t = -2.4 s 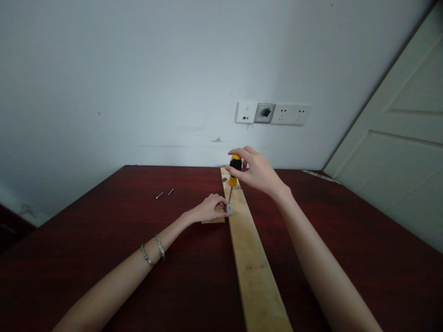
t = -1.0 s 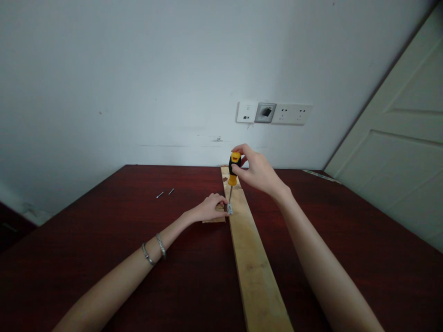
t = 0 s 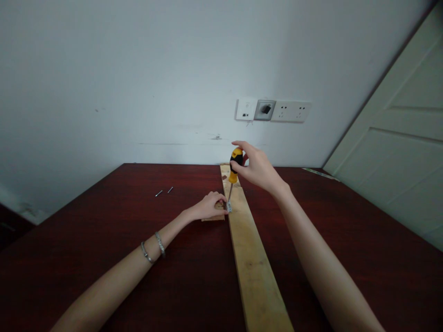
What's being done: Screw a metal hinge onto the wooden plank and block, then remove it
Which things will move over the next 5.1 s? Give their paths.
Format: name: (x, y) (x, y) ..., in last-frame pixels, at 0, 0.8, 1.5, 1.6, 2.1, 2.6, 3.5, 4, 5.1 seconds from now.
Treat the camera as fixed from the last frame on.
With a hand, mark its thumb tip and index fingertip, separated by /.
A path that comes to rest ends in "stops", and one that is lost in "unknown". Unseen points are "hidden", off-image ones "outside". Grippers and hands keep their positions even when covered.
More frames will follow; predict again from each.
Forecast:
right hand: (233, 163)/(230, 145) (228, 164)/(227, 151) (227, 163)/(225, 152) (229, 164)/(226, 146) (228, 164)/(227, 154) (228, 165)/(229, 152) (234, 165)/(226, 150) stops

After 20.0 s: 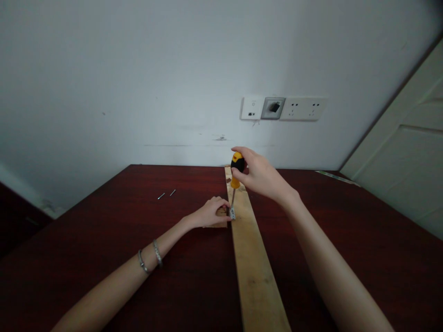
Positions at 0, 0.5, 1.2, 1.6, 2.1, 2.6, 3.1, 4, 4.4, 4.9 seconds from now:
yellow and black screwdriver: (236, 175) (236, 175) (237, 174) (255, 161) (261, 159) (257, 164) (246, 176) (244, 178) (241, 181) (241, 182)
left hand: (232, 220)/(230, 210) (232, 220)/(231, 209) (232, 220)/(230, 210) (232, 217)/(231, 208) (232, 209)/(232, 210) stops
right hand: (233, 168)/(230, 150) (231, 168)/(232, 152) (239, 166)/(236, 145) (258, 150)/(258, 130) (263, 147)/(264, 128) (258, 152)/(259, 137) (249, 164)/(248, 153) (247, 169)/(243, 158) (243, 174)/(239, 161) (243, 174)/(238, 162)

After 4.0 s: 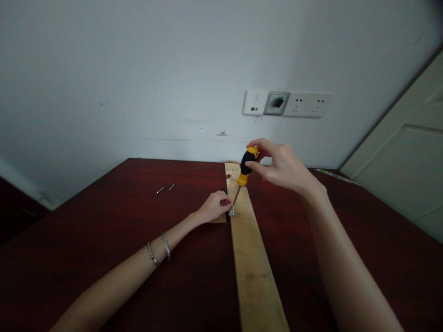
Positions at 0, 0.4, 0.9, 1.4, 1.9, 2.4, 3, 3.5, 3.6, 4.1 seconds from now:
silver screw: (231, 206) (231, 206) (231, 206) (231, 205) (231, 204) (189, 198) (146, 191) (146, 194) (145, 194) (149, 193)
left hand: (231, 206)/(231, 207) (230, 205)/(232, 206) (229, 205)/(231, 207) (230, 205)/(231, 206) (231, 202)/(231, 203) (196, 171)/(197, 172) (148, 188)/(146, 190) (151, 192)/(146, 193) stops

